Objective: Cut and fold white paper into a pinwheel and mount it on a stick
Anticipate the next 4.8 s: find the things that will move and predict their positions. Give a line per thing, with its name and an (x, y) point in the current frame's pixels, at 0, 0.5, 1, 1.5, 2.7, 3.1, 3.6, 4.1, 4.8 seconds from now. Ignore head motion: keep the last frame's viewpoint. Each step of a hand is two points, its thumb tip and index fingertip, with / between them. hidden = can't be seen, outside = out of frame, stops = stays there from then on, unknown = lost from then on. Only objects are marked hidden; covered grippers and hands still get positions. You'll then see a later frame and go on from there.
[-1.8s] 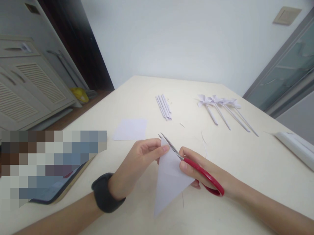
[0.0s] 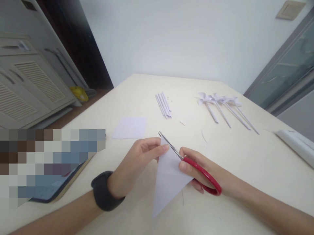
red-handled scissors: (191, 163) (193, 155) (188, 155) (187, 156) (203, 149) (191, 161) (190, 163) (188, 163) (192, 149)
folded white paper triangle: (169, 176) (171, 176) (168, 170) (169, 172) (170, 180) (172, 185) (171, 190) (170, 190) (169, 166)
left hand: (170, 145)/(172, 155) (170, 145)/(169, 157) (168, 142)/(168, 151) (163, 140)/(169, 149) (171, 145)/(172, 150) (170, 146)/(168, 156) (171, 147)/(169, 158) (171, 146)/(169, 157) (170, 145)/(167, 149)
right hand: (179, 165)/(187, 169) (183, 156)/(190, 165) (179, 166)/(185, 154) (180, 168)/(186, 156) (201, 153)/(197, 153) (181, 167)/(185, 164) (178, 169)/(184, 167) (178, 166)/(184, 168) (185, 165)/(189, 151)

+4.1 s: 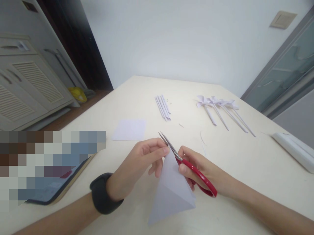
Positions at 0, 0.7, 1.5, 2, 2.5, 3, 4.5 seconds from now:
red-handled scissors: (187, 164) (191, 151) (199, 137) (201, 136) (201, 135) (201, 136) (189, 166)
folded white paper triangle: (171, 191) (169, 168) (179, 159) (182, 157) (183, 157) (179, 155) (142, 130)
left hand: (171, 148)/(169, 159) (170, 148)/(167, 151) (184, 184)/(187, 188) (189, 194)/(200, 185) (188, 193)/(193, 195) (182, 187)/(184, 198) (169, 147)/(173, 158)
right hand: (178, 168)/(184, 170) (185, 166)/(188, 153) (193, 149)/(196, 144) (196, 146)/(197, 142) (195, 144)/(199, 141) (193, 144)/(197, 142) (183, 167)/(180, 172)

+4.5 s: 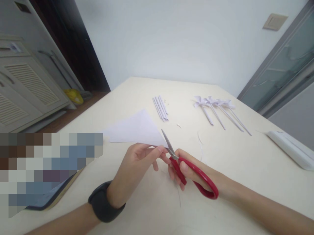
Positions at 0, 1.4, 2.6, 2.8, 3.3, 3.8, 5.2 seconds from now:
red-handled scissors: (185, 166) (185, 165) (183, 166) (182, 166) (190, 150) (188, 166) (186, 169)
folded white paper triangle: (138, 131) (136, 134) (135, 134) (134, 136) (139, 137) (137, 138) (139, 141)
left hand: (165, 147)/(170, 158) (164, 149)/(168, 158) (164, 148)/(168, 157) (164, 149)/(168, 157) (165, 152)/(169, 162) (164, 156)/(167, 164) (164, 158)/(165, 169)
right hand: (180, 167)/(177, 172) (178, 165)/(176, 169) (173, 169)/(179, 172) (173, 170)/(180, 171) (184, 150)/(187, 161) (185, 173)/(181, 170) (177, 173)/(179, 173)

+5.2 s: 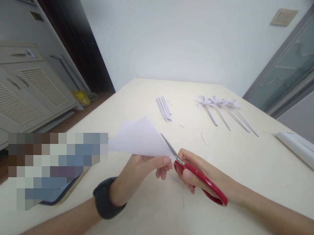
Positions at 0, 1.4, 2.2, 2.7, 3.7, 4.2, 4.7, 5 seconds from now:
red-handled scissors: (190, 169) (189, 167) (190, 163) (185, 157) (183, 166) stops
folded white paper triangle: (143, 140) (146, 136) (145, 140) (162, 153) (166, 138) (172, 138) stops
left hand: (168, 158)/(169, 169) (160, 142)/(163, 151) (163, 144)/(161, 161) (175, 163)/(175, 177) (170, 151)/(164, 127) (173, 150)/(170, 127) (173, 146)/(171, 125) (172, 145)/(172, 128)
right hand: (181, 173)/(183, 174) (180, 166)/(186, 174) (184, 161)/(188, 175) (185, 158)/(180, 154) (175, 140)/(184, 147) (171, 147)/(175, 145) (171, 149)/(177, 141) (174, 147)/(180, 143)

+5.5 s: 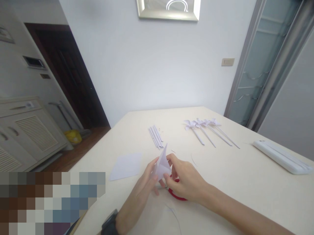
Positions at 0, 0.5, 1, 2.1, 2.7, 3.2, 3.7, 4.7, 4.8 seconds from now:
folded white paper triangle: (162, 165) (165, 181) (151, 182) (162, 178) (167, 171) (170, 167) (165, 157) (155, 181) (155, 181)
left hand: (158, 171)/(160, 159) (163, 173)/(167, 169) (153, 168)/(161, 162) (163, 179)/(165, 172) (162, 179)/(160, 181) (161, 175)/(161, 177) (155, 169)/(154, 175) (162, 175)/(162, 175) (162, 174)/(162, 176)
right hand: (168, 175)/(167, 168) (172, 166)/(165, 163) (168, 181)/(149, 175) (167, 169)/(167, 168) (166, 168)/(167, 170) (170, 162)/(170, 164) (172, 158)/(171, 162) (163, 177)/(164, 179) (164, 176)/(164, 177)

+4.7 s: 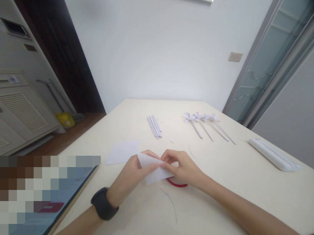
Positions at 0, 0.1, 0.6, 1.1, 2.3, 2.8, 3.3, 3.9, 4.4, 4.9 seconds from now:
folded white paper triangle: (154, 168) (154, 169) (152, 169) (151, 169) (165, 167) (166, 173) (166, 176) (164, 176) (166, 179) (166, 183)
left hand: (162, 163)/(162, 164) (162, 162)/(162, 164) (161, 163)/(159, 166) (159, 161)/(157, 167) (159, 162)/(159, 165) (163, 166)/(162, 171) (163, 166)/(162, 172) (163, 166)/(162, 171) (165, 169)/(166, 173) (165, 170)/(166, 174)
right hand: (163, 165)/(162, 167) (163, 165)/(163, 166) (163, 165)/(163, 166) (166, 165)/(165, 167) (172, 152)/(172, 153) (164, 167)/(164, 168) (168, 162)/(168, 166) (174, 155)/(176, 159) (169, 158)/(172, 159) (166, 163)/(167, 162)

